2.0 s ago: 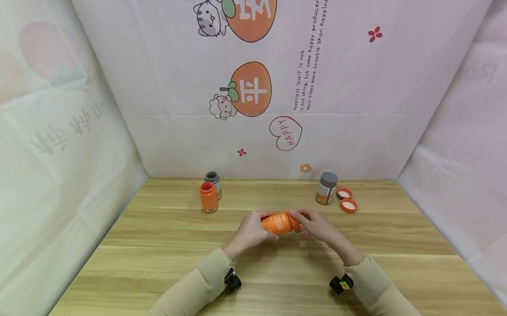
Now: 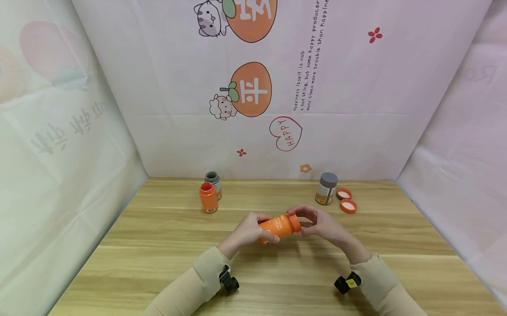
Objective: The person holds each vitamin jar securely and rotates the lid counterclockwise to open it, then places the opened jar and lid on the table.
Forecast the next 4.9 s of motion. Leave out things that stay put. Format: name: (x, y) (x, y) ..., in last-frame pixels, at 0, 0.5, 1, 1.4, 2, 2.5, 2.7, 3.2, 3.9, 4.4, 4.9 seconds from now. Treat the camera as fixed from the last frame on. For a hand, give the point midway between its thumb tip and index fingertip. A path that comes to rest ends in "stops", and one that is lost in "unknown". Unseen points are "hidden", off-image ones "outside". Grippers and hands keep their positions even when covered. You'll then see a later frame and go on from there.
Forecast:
right hand: (298, 224) (298, 215) (299, 213) (297, 215) (297, 218) (296, 221) (296, 223) (298, 225) (298, 212) (298, 215) (298, 216)

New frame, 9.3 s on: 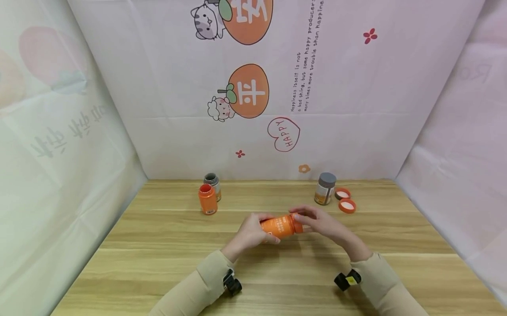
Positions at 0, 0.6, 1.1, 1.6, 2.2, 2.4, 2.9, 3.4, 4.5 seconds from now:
orange vitamin jar: (277, 227) (278, 228) (277, 228) (278, 228) (278, 225) (276, 224) (268, 220) (261, 219) (245, 219)
orange jar lid: (297, 224) (298, 226) (296, 224) (299, 222) (300, 221) (299, 221) (298, 221) (301, 220) (310, 219)
left hand: (284, 231) (284, 231) (284, 231) (285, 231) (283, 229) (282, 229) (273, 224) (267, 222) (253, 220)
right hand: (298, 215) (298, 217) (299, 219) (301, 222) (301, 221) (302, 220) (300, 220) (303, 219) (313, 217)

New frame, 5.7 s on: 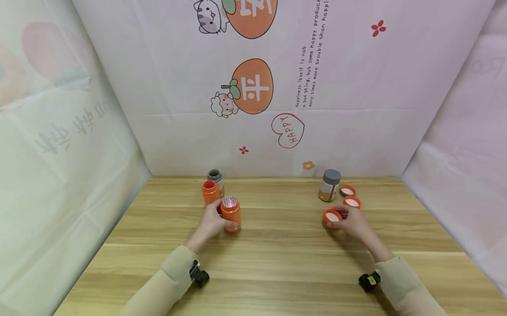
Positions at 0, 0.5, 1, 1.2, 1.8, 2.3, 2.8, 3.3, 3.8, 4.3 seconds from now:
orange vitamin jar: (231, 214) (224, 214) (218, 213) (216, 213) (210, 213) (207, 212) (205, 210) stops
orange jar lid: (332, 218) (339, 217) (346, 217) (349, 218) (357, 217) stops
left hand: (239, 213) (231, 213) (225, 213) (223, 213) (217, 213) (214, 211) (211, 210) stops
right hand: (335, 216) (342, 216) (349, 216) (354, 216) (361, 217) stops

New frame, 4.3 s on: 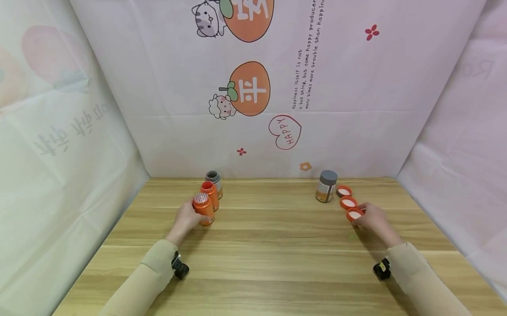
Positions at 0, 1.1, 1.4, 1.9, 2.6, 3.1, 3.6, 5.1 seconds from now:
left hand: (209, 208) (202, 217) (205, 224) (215, 229) (238, 227) (251, 218) (264, 209) (295, 199)
right hand: (361, 217) (365, 219) (367, 221) (366, 225) (352, 228) (344, 225) (340, 224) (337, 225)

